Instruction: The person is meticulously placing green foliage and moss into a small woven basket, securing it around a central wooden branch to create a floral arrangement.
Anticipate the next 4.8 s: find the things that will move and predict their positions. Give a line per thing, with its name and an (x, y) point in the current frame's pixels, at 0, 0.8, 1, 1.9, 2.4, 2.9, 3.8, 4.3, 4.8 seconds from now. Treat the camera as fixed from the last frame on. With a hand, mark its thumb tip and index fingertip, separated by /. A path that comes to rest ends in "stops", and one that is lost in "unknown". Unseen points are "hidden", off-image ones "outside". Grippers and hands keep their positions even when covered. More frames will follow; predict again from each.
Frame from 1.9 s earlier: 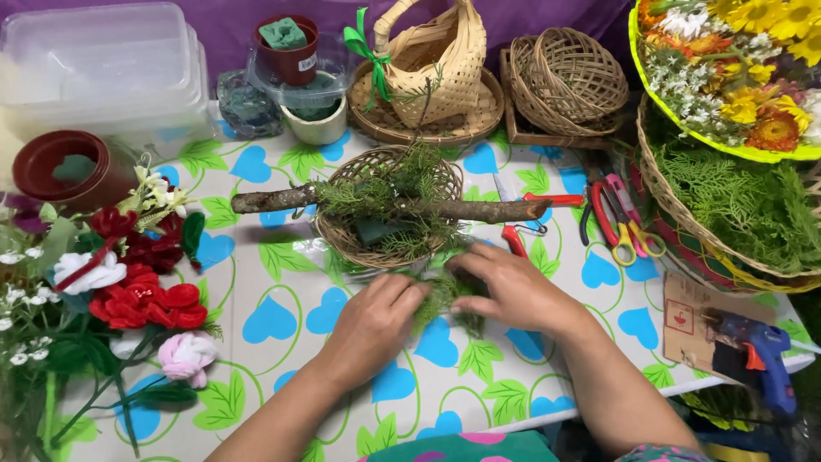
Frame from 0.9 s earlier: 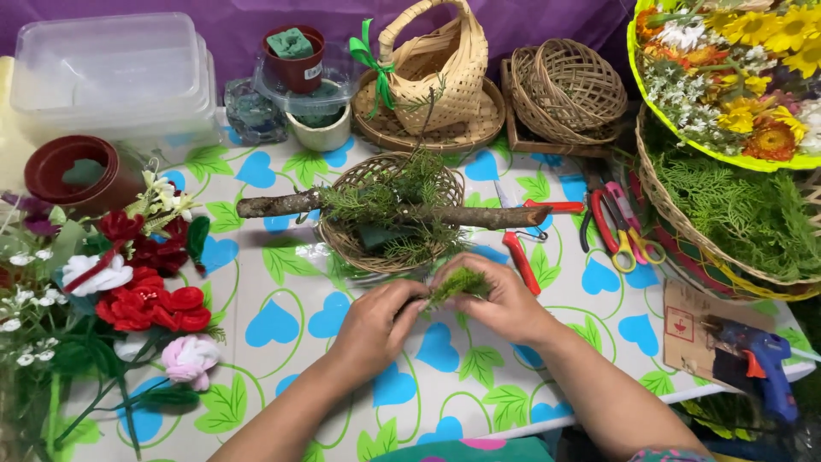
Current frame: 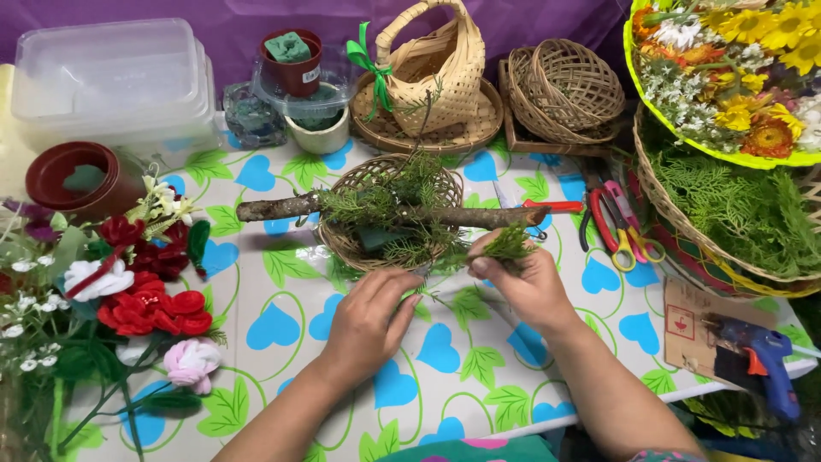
green cypress foliage sprig: (507, 244) (456, 213) (495, 198) (423, 184) (408, 199) (405, 196) (402, 196) (407, 195) (481, 193)
left hand: (416, 295)/(423, 280) (408, 289)/(409, 252) (407, 289)/(409, 251) (406, 287)/(409, 250) (403, 286)/(406, 247) (403, 286)/(406, 248) (404, 287)/(406, 247) (404, 287)/(406, 247) (407, 289)/(407, 255)
right hand: (473, 263)/(469, 259) (470, 213)/(455, 202) (475, 196)/(463, 181) (446, 209)/(461, 206) (453, 224)/(450, 213) (468, 224)/(449, 213) (454, 233)/(446, 220) (451, 224)/(453, 212) (461, 222)/(459, 207)

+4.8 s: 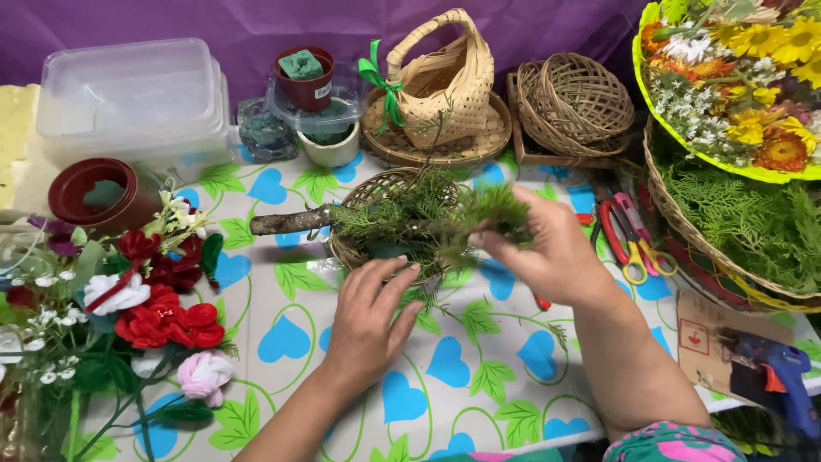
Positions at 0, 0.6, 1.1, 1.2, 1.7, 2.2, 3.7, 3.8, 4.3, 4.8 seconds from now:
green cypress foliage sprig: (491, 209) (465, 263) (525, 218) (537, 210) (476, 227) (459, 241) (455, 260) (453, 259) (445, 260) (447, 270)
left hand: (417, 303)/(417, 269) (410, 301)/(418, 312) (411, 296)/(414, 273) (412, 297)/(413, 272) (417, 300)/(417, 266) (417, 299)/(418, 263) (416, 297)/(412, 259) stops
right hand: (472, 237)/(470, 222) (425, 275)/(420, 260) (469, 214)/(466, 206) (481, 200)/(478, 194) (449, 226)/(441, 218) (443, 241)/(442, 219) (424, 235)/(425, 239) (425, 229)/(423, 240) (426, 228)/(420, 244) (418, 241)/(422, 252)

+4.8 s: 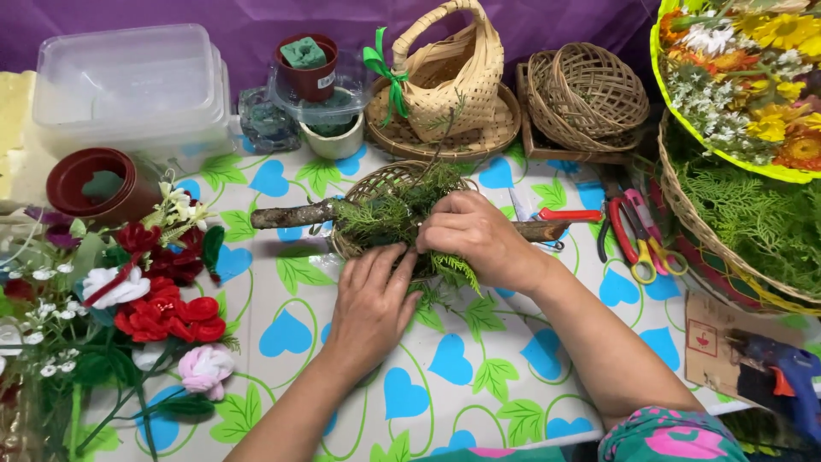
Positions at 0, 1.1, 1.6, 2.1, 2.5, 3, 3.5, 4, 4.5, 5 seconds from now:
green cypress foliage sprig: (453, 267) (515, 212) (474, 226) (453, 227) (448, 228) (447, 228) (449, 230) (444, 222) (432, 204) (430, 196)
right hand: (424, 238)/(427, 248) (476, 189)/(476, 186) (444, 208)/(444, 207) (471, 204)/(438, 201) (478, 204)/(447, 209) (466, 207)/(441, 207) (464, 208)/(453, 210) (454, 205)/(451, 209) (451, 213)/(457, 211) (450, 196)/(445, 199)

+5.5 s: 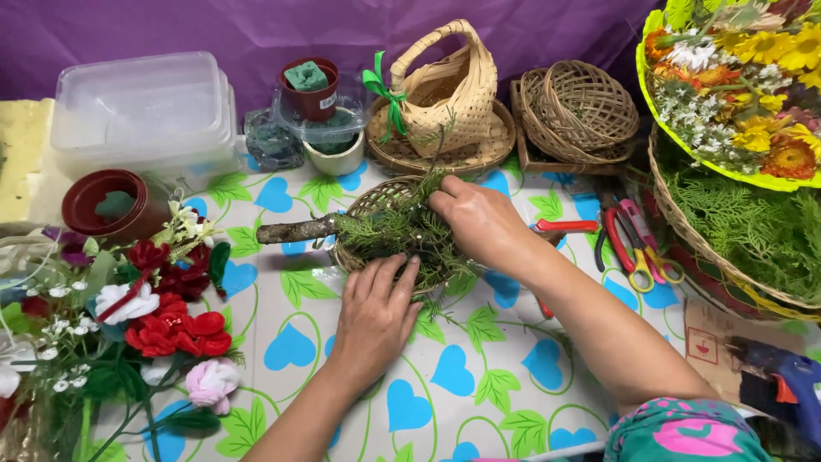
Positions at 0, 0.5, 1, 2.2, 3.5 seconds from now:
right hand: (457, 212)/(443, 212) (461, 225)/(444, 215) (451, 213)/(439, 218) (409, 219)/(421, 217) (402, 230)/(404, 208)

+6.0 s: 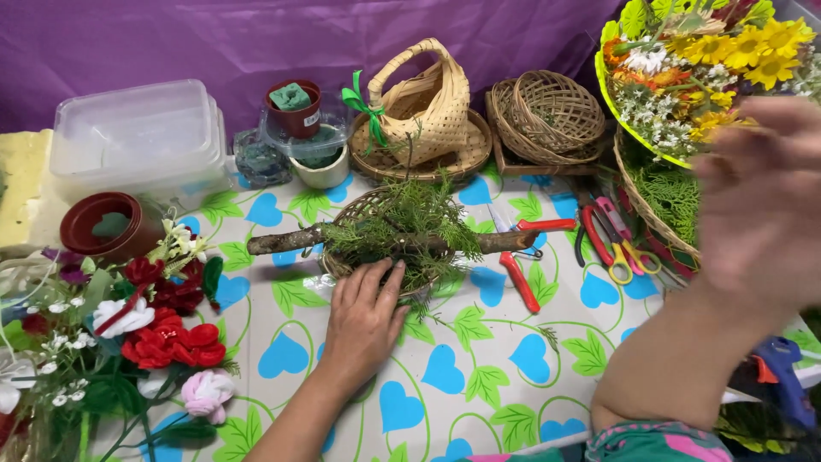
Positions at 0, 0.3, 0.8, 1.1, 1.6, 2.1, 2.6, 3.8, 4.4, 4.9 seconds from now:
green cypress foliage sprig: (418, 205) (418, 205) (410, 204) (399, 200) (409, 216) (407, 221) (406, 219) (400, 215) stops

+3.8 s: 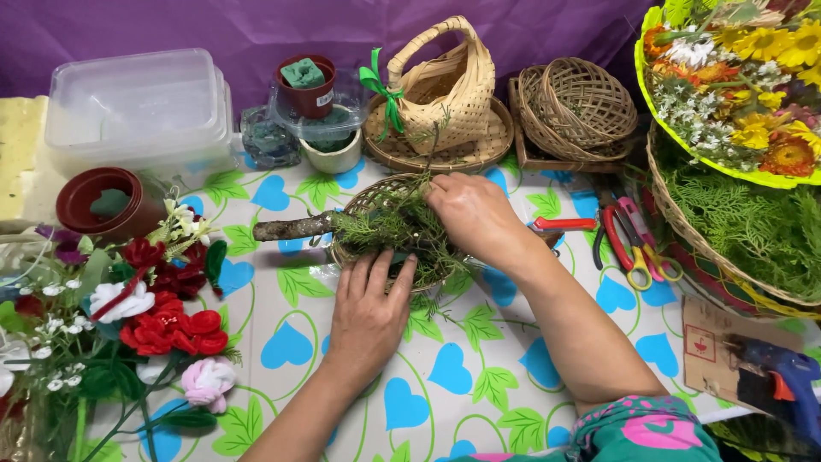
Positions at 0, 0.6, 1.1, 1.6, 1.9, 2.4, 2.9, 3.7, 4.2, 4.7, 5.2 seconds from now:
right hand: (442, 199)/(437, 203) (441, 200)/(437, 211) (445, 205)/(436, 216) (451, 208)/(431, 215) (453, 219)/(437, 212) (460, 212)/(429, 210) (456, 216)/(435, 213) (455, 230)/(418, 218) (471, 225)/(449, 221) (481, 207)/(478, 193) (462, 221)/(463, 199)

